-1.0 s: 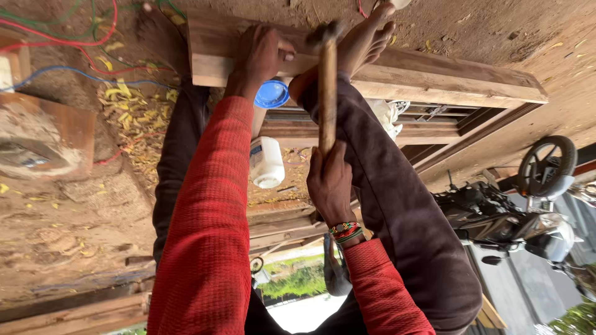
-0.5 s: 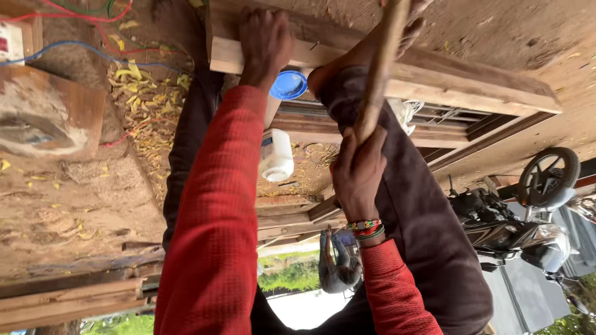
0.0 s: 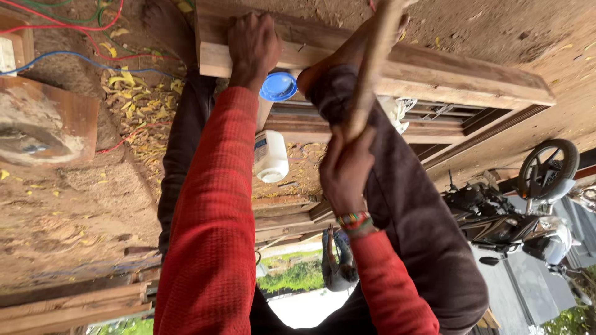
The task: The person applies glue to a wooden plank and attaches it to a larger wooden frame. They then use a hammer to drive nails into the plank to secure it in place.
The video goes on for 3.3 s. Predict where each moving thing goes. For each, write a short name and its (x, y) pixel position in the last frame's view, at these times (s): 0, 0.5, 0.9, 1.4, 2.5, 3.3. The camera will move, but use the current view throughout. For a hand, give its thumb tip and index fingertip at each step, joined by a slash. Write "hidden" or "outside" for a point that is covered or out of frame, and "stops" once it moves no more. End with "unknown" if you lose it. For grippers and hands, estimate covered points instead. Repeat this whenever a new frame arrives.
wooden-handled hammer: (371, 65) (318, 84) (322, 80) (336, 75) (309, 75) (324, 75)
right hand: (333, 131)/(347, 132) (319, 140)/(330, 130) (318, 136)/(334, 135) (316, 135)/(330, 141) (302, 133)/(317, 133) (312, 134)/(325, 139)

